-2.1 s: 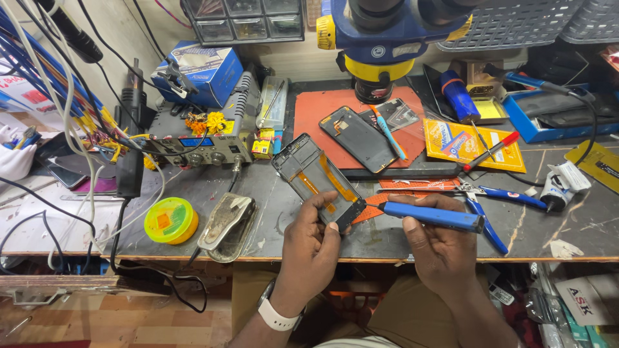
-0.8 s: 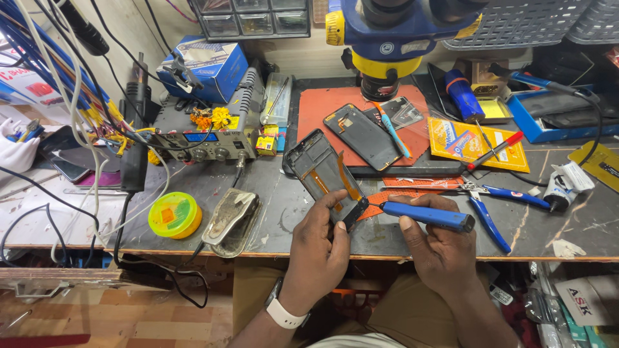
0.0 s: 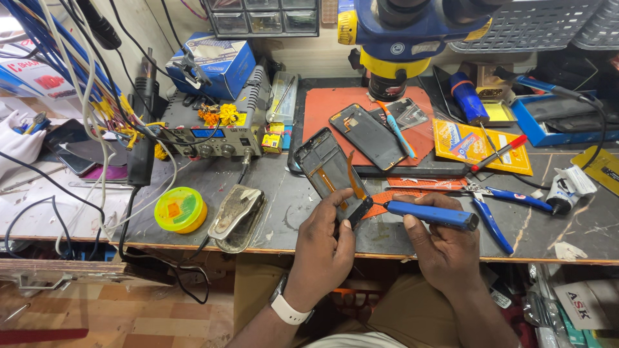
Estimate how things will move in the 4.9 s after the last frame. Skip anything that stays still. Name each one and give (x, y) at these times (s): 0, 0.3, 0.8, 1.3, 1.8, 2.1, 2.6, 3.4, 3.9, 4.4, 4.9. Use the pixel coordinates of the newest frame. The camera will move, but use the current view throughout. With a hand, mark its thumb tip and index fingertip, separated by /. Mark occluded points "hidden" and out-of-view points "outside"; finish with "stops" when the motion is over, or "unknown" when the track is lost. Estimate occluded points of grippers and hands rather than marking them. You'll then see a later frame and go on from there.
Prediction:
blue electric screwdriver: (429, 214) (430, 215) (434, 212) (415, 162) (405, 169) (415, 148) (391, 150) (394, 144) (404, 163) (385, 210) (387, 218)
right hand: (408, 220)/(407, 203) (409, 219)/(408, 204) (414, 221)/(421, 203) (410, 173)/(410, 155) (398, 177)/(392, 140) (406, 161)/(410, 130) (390, 160)/(382, 138) (393, 155)/(392, 140) (406, 175)/(404, 143) (384, 219)/(380, 192) (391, 220)/(383, 200)

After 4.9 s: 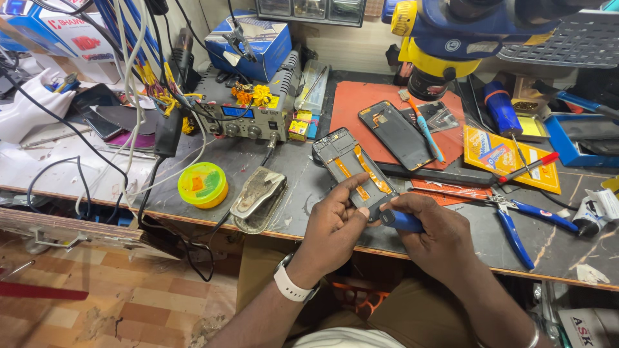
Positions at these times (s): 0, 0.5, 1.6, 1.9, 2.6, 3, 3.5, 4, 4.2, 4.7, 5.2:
blue electric screwdriver: (402, 220) (410, 222) (404, 218) (403, 221) (457, 206) (457, 219) (463, 207) (444, 220) (443, 219) (440, 225) (439, 224)
right hand: (406, 222)/(400, 201) (400, 221)/(395, 202) (391, 222)/(400, 190) (395, 220)/(397, 194) (444, 216)/(454, 193) (442, 222)/(462, 208) (450, 220)/(476, 194) (428, 229)/(455, 209) (428, 229)/(454, 209) (425, 233)/(449, 215) (424, 233)/(446, 213)

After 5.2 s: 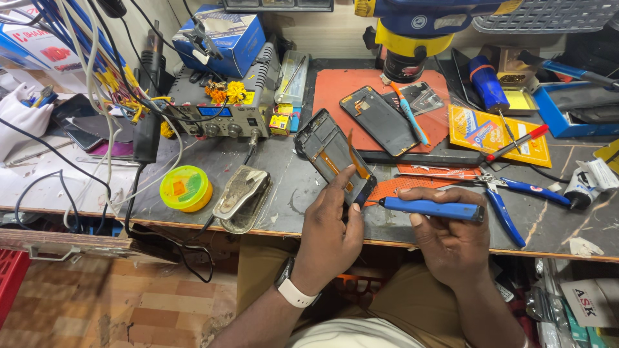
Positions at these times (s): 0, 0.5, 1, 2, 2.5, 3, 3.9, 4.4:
blue electric screwdriver: (431, 208) (431, 207) (431, 208) hidden hidden hidden (405, 128) (406, 119)

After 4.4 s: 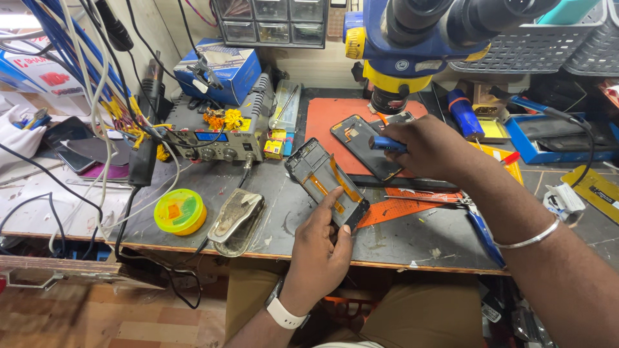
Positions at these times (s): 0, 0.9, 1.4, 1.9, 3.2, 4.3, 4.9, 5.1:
opened phone body with orange flex cables: (327, 184) (323, 184) (333, 179) (333, 178) (310, 187) (315, 181) (327, 181) (327, 178)
blue electric screwdriver: (392, 144) (404, 181) (377, 222) (378, 223) (370, 211) (388, 208) stops
left hand: (345, 228)/(338, 189) (338, 219)/(283, 175) (345, 221)/(309, 170) (346, 219)/(310, 170) (316, 222)/(294, 178) (331, 223)/(299, 180) (340, 216)/(314, 177) (341, 215)/(317, 175)
right hand: (392, 162)/(389, 147) (391, 191)/(393, 160) (365, 228)/(369, 198) (367, 231)/(372, 198) (373, 222)/(369, 199) (375, 213)/(372, 201) (399, 168)/(403, 162) (407, 174)/(402, 174)

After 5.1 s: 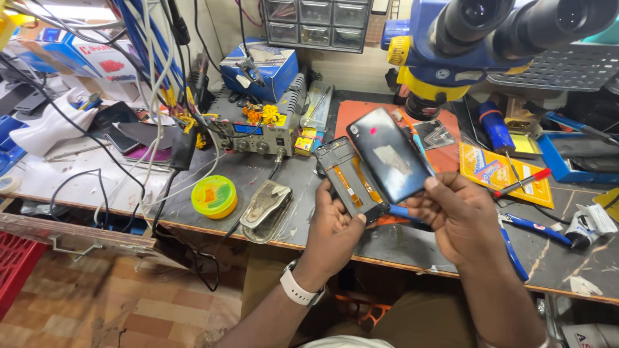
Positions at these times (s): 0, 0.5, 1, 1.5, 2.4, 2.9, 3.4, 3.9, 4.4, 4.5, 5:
opened phone body with orange flex cables: (350, 179) (354, 184) (363, 188) (363, 196) (377, 249) (371, 238) (366, 217) (384, 233) hidden hidden hidden
dark phone back cover with white sticker: (390, 155) (362, 180) (364, 188) (363, 196) (380, 251) (375, 239) (371, 219) (388, 236) hidden hidden hidden
left hand: (361, 216)/(341, 175) (364, 217)/(344, 172) (356, 206)/(350, 180) (349, 201)/(359, 187) (373, 218)/(355, 239) (360, 213)/(364, 234) (348, 203)/(360, 218) (374, 243)/(369, 244) (384, 243)/(385, 232) (386, 249)/(387, 234) (395, 264)/(395, 251)
right hand: (431, 181)/(426, 181) (405, 205)/(396, 205) (396, 217)/(400, 209) (394, 219)/(387, 230) (421, 201)/(408, 220) (414, 202)/(402, 222) (384, 231)/(375, 224) (404, 227)/(407, 202) outside outside outside

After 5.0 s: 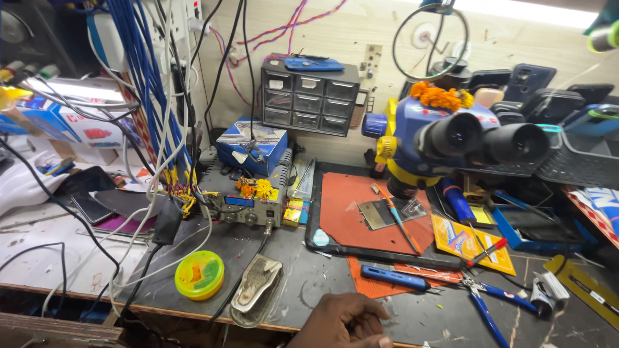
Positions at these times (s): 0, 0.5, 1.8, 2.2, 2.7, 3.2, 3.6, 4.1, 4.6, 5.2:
black-to-blue gradient smartphone: (555, 106) (555, 106) (555, 106) (555, 106) (555, 106) (541, 107) (538, 106) (545, 105) (608, 87) (383, 300)
left hand: (382, 337)/(380, 321) (386, 333)/(386, 327) (358, 340)/(359, 324) (353, 321)/(349, 306) (355, 323)/(351, 307) (357, 329)/(352, 312) (360, 333)/(356, 313) (362, 330)/(359, 313) (360, 333)/(357, 315) (356, 278)/(391, 278)
right hand: (479, 76)/(490, 55) (447, 54)/(456, 35) (595, 139)/(615, 128) (513, 148)/(538, 134) (491, 146)/(538, 107) (529, 102)/(537, 72) (542, 95)/(531, 81) (517, 104)/(524, 77) outside (407, 260)/(402, 243)

